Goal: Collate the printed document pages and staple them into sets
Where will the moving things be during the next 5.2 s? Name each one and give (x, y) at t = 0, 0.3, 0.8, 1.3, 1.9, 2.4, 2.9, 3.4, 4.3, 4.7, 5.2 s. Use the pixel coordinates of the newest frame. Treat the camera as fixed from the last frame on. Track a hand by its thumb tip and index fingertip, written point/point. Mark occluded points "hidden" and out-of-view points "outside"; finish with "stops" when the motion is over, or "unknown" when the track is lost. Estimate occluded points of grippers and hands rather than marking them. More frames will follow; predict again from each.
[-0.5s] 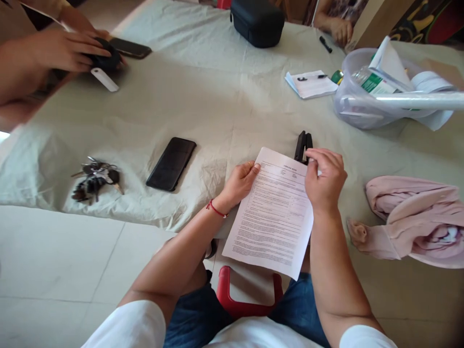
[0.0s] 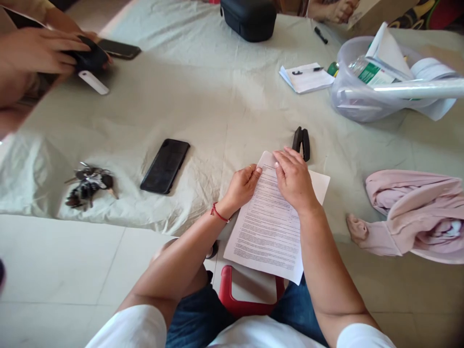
stack of printed pages: (274, 218) (273, 218) (274, 219) (274, 220) (274, 222) (274, 224) (274, 224) (274, 228) (273, 223) (282, 218) (280, 223)
left hand: (267, 166)/(255, 181) (265, 167)/(254, 181) (267, 167)/(256, 182) (267, 168)/(253, 183) (261, 165)/(260, 177) (263, 167)/(258, 180) (267, 168)/(262, 184) (266, 170)/(255, 189) (261, 169)/(256, 183) (269, 183)/(258, 196) (272, 205)/(245, 216)
right hand: (277, 161)/(268, 151) (274, 161)/(266, 153) (274, 162)/(266, 152) (270, 162)/(260, 153) (275, 160)/(271, 168) (268, 165)/(265, 172) (274, 162)/(274, 171) (273, 164)/(273, 174) (273, 162)/(267, 161) (297, 159)/(292, 164) (300, 158)/(298, 164)

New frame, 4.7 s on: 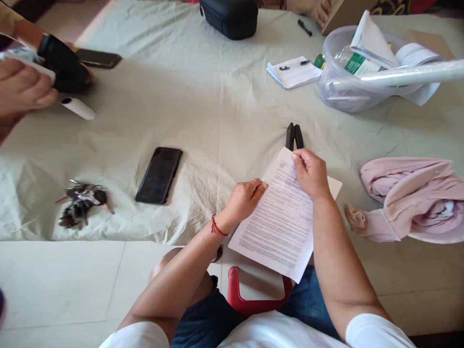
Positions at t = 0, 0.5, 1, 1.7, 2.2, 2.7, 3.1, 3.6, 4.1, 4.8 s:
stack of printed pages: (283, 216) (281, 221) (283, 226) (261, 225) (250, 205) (254, 198) (256, 181) (248, 171) (253, 166) (260, 181)
left hand: (266, 183)/(257, 196) (270, 204)/(246, 218) (268, 226)/(249, 236) (240, 179)/(233, 198) (213, 169)/(211, 189) (206, 161)/(216, 178) (225, 170)/(238, 185) (214, 163)/(226, 173) (217, 164)/(224, 174) (223, 161)/(231, 172)
right hand: (292, 156)/(288, 161) (295, 155)/(293, 161) (288, 159)/(286, 165) (271, 166)/(268, 170) (279, 165)/(285, 149) (281, 173)/(281, 171) (287, 167)/(289, 165) (283, 182)/(282, 181) (288, 179)/(286, 177) (290, 172)/(292, 169)

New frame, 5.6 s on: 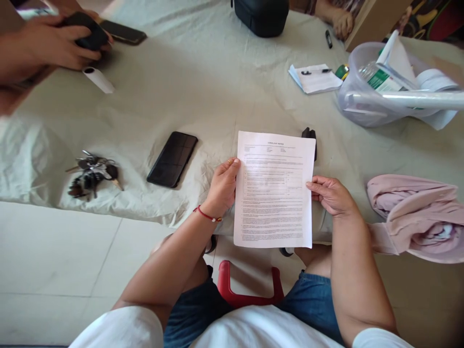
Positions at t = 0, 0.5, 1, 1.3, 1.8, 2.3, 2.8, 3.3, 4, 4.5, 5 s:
stack of printed pages: (274, 190) (273, 197) (282, 212) (282, 218) (283, 219) (283, 220) (277, 227) (275, 226) (274, 226) (270, 233) (268, 236)
black stapler: (310, 138) (310, 138) (310, 138) (310, 138) (310, 138) (310, 138) (307, 145) (300, 146) (285, 155) (273, 158) (273, 160)
left hand: (246, 155)/(244, 163) (242, 154)/(238, 162) (261, 166)/(259, 182) (268, 171)/(262, 189) (269, 172)/(264, 190) (269, 178)/(267, 189) (265, 180)/(262, 195) (265, 181)/(262, 196) (266, 185)/(262, 196) (260, 188)/(257, 198) (259, 186)/(253, 193)
right hand: (304, 184)/(304, 186) (303, 187)/(302, 189) (309, 161)/(302, 159) (275, 166)/(264, 161) (277, 170)/(266, 170) (279, 170)/(269, 175) (310, 150)/(314, 139) (303, 157)/(310, 146) (283, 162)/(291, 160) (282, 161)/(289, 146) (274, 166)/(276, 160)

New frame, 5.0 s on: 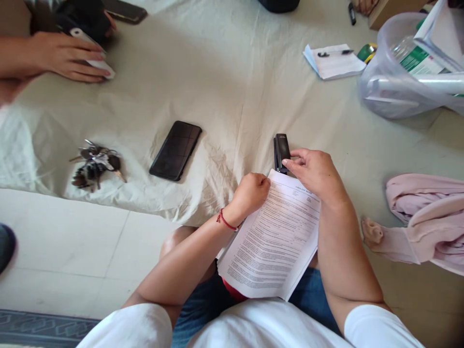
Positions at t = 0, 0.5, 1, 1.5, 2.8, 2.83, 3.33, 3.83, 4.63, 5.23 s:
stack of printed pages: (274, 236) (272, 238) (271, 239) (267, 238) (269, 238) (269, 238) (269, 232) (274, 199) (285, 145) (296, 150)
black stapler: (282, 154) (281, 160) (281, 166) (281, 161) (278, 164) (278, 164) (290, 150) (290, 139) hidden hidden
left hand: (266, 182)/(260, 189) (265, 181)/(259, 190) (264, 181)/(260, 191) (265, 182)/(260, 192) (266, 182)/(259, 191) (266, 182)/(259, 191) (267, 181)/(261, 194) (252, 151)/(245, 168) (256, 150)/(261, 157) (244, 143)/(244, 152)
right hand: (283, 161)/(285, 154) (281, 163)/(282, 149) (274, 163)/(269, 154) (275, 150)/(276, 132) (271, 159)/(268, 145) (270, 159)/(267, 145) (292, 143)/(298, 130) (318, 138)/(318, 133) (313, 141)/(317, 141) (313, 152)/(319, 142)

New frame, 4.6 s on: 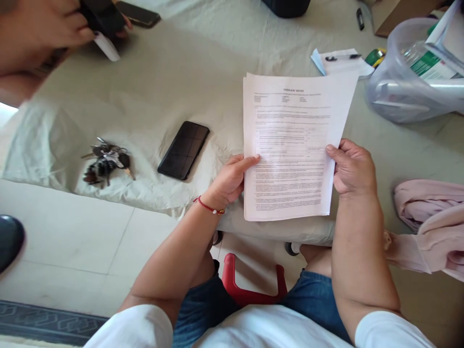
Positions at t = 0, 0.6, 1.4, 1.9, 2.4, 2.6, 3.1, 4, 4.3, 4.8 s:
stack of printed pages: (293, 147) (303, 152) (300, 160) (309, 159) (301, 166) (300, 167) (303, 166) (303, 168) stops
left hand: (264, 151)/(268, 159) (252, 144)/(250, 153) (259, 145)/(251, 149) (258, 149)/(251, 151) (260, 150)/(255, 152) (261, 149)/(256, 151) (262, 150)/(259, 151) (260, 147)/(259, 152) (259, 147)/(259, 150) (259, 146)/(259, 148)
right hand: (320, 144)/(324, 143) (320, 154)/(327, 145) (333, 152)/(340, 141) (347, 148)/(356, 139) (334, 155)/(337, 143) (329, 157)/(332, 147) (338, 152)/(342, 142) (340, 151)/(344, 142) (340, 152)/(342, 143) (334, 153)/(341, 142)

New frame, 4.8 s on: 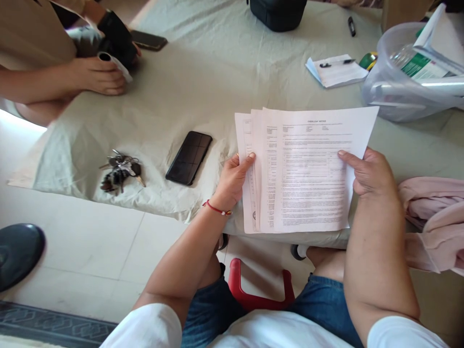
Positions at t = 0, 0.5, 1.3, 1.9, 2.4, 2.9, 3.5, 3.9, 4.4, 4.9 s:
stack of printed pages: (302, 171) (301, 175) (306, 171) (301, 173) (305, 172) (308, 174) (321, 181) (319, 187) (335, 184) (327, 181)
left hand: (258, 151)/(259, 152) (260, 153)/(262, 160) (254, 163)/(257, 161) (260, 157)/(255, 163) (260, 156)/(240, 149) (265, 151)/(267, 162) (282, 158)/(278, 173) (283, 167)/(274, 173) (282, 168)/(268, 167) (284, 159)/(284, 166)
right hand: (332, 154)/(338, 143) (335, 158)/(342, 146) (345, 154)/(351, 143) (330, 154)/(334, 146) (341, 154)/(348, 146) (340, 150)/(347, 144) (354, 161)/(359, 157) (351, 167)/(357, 162) (377, 162)/(387, 153) (362, 156)/(369, 151)

